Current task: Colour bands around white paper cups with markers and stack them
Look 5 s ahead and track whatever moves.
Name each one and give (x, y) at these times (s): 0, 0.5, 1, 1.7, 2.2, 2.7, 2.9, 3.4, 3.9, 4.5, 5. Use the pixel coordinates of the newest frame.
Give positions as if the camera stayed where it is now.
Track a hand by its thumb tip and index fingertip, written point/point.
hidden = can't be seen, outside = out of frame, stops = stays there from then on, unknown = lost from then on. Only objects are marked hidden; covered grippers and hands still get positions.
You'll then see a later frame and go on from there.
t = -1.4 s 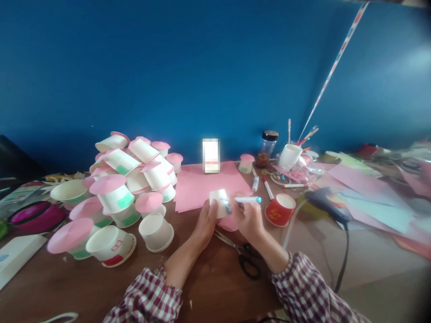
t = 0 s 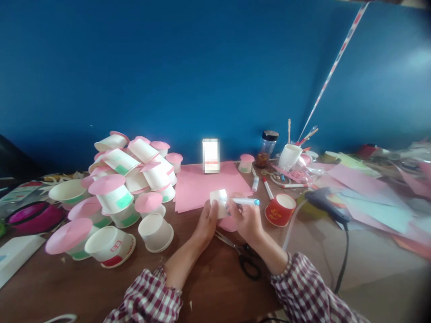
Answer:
white marker with blue end: (244, 201) (243, 201) (243, 201) (247, 199) (243, 200) (256, 192) (250, 195) (253, 196) (249, 200) (246, 204) (245, 204)
white paper cup with blue band: (219, 203) (219, 203) (218, 203) (219, 202) (218, 203) (219, 202) (215, 200) (212, 199) (211, 198) (214, 195) (215, 193)
left hand: (215, 200)/(222, 202) (215, 200)/(222, 202) (213, 200)/(221, 201) (213, 200)/(221, 201) (214, 199)/(222, 202) (211, 199)/(219, 198) (207, 196)/(218, 195) (202, 195)/(215, 197) (207, 196)/(217, 195) (206, 195)/(218, 193) (217, 201)/(222, 196)
right hand: (230, 200)/(225, 202) (230, 200)/(225, 202) (231, 201)/(225, 203) (234, 199)/(229, 204) (231, 200)/(225, 202) (244, 189)/(241, 194) (239, 194)/(237, 195) (241, 194)/(238, 193) (237, 198)/(234, 195) (235, 202)/(232, 192) (233, 201)/(228, 197)

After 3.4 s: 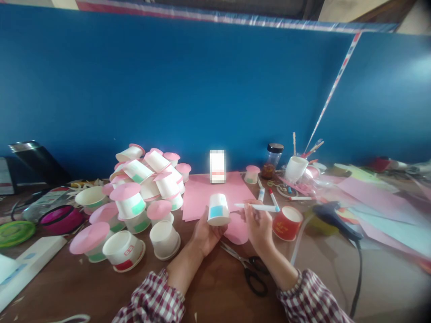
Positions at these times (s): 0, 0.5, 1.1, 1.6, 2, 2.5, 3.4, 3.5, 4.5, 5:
white marker with blue end: (258, 207) (255, 211) (252, 215) (251, 215) (257, 213) (256, 211) (249, 214) stops
white paper cup with blue band: (218, 209) (218, 208) (220, 205) (222, 204) (225, 202) (221, 201) (220, 205) stops
left hand: (209, 205)/(221, 207) (214, 205)/(223, 205) (213, 204)/(224, 203) (223, 211)/(228, 206) (221, 210)/(229, 205) (215, 206)/(222, 205) (208, 205)/(221, 206) stops
right hand: (246, 205)/(243, 204) (243, 209)/(240, 205) (241, 212)/(238, 203) (238, 212)/(233, 207) (244, 209)/(240, 204) (245, 209)/(241, 208) (238, 214)/(233, 215) (237, 214)/(232, 215) (238, 216)/(233, 211) (239, 214)/(233, 211)

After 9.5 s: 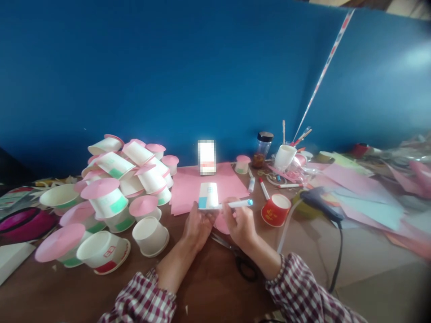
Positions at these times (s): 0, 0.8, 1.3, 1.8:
left hand: (199, 199)/(210, 199) (202, 200)/(210, 196) (206, 202)/(210, 196) (208, 204)/(212, 195)

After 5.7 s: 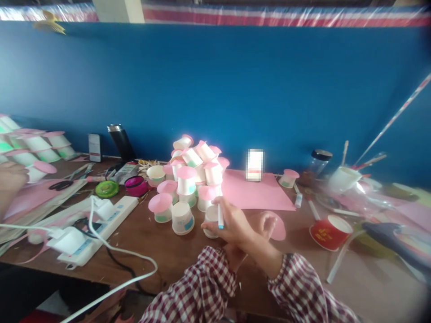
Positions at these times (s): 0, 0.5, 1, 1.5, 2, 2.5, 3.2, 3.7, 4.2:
white marker with blue end: (220, 215) (233, 207) (271, 189) (296, 201) (312, 202) (296, 214) (292, 215) stops
plain white paper cup: (212, 221) (217, 214) (245, 193) (264, 203) (263, 200) (258, 202) stops
right hand: (209, 221)/(213, 204) (220, 207)/(225, 197) (256, 183)/(263, 182) (281, 193)/(286, 193) (300, 196)/(292, 194) (282, 211)/(277, 207) (278, 210)/(273, 209) stops

